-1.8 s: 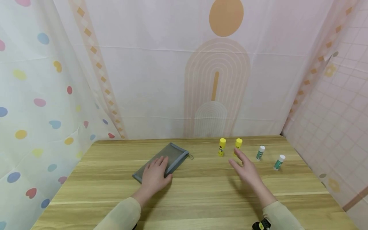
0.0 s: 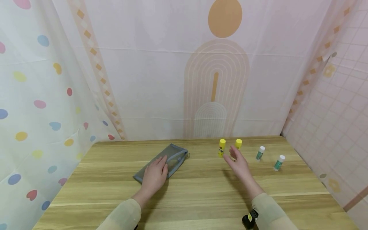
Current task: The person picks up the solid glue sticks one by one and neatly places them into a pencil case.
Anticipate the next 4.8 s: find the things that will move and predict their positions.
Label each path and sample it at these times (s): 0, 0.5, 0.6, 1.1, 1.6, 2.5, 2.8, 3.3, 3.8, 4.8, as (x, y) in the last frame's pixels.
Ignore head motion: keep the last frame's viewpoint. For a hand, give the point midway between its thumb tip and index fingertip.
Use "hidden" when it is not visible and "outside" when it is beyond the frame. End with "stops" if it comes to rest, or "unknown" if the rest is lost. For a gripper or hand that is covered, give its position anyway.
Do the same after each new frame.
yellow glue stick: (221, 148) (221, 148) (221, 148) (221, 148) (222, 148) (221, 149) (221, 149) (216, 152) (210, 155) (196, 161)
right hand: (219, 149) (218, 148) (217, 147) (216, 145) (215, 144) (213, 144) (214, 144) (210, 147) (205, 149) (191, 155)

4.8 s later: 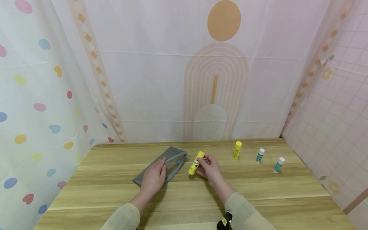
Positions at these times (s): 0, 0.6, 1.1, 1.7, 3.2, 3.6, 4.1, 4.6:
yellow glue stick: (196, 164) (186, 168) (180, 170) (177, 170) (170, 164) hidden hidden hidden
right hand: (191, 157) (181, 161) (175, 164) (171, 163) stops

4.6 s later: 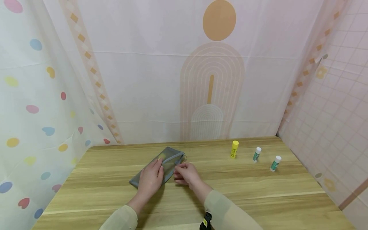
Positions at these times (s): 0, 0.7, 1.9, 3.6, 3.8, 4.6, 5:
right hand: (167, 166) (171, 164) (187, 160) (211, 157) (215, 156) (230, 150) (229, 148)

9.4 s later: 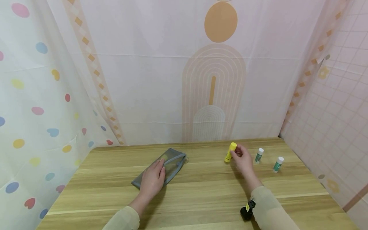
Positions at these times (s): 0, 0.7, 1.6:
yellow glue stick: (231, 153) (221, 156) (207, 159)
right hand: (224, 148) (215, 152) (201, 155)

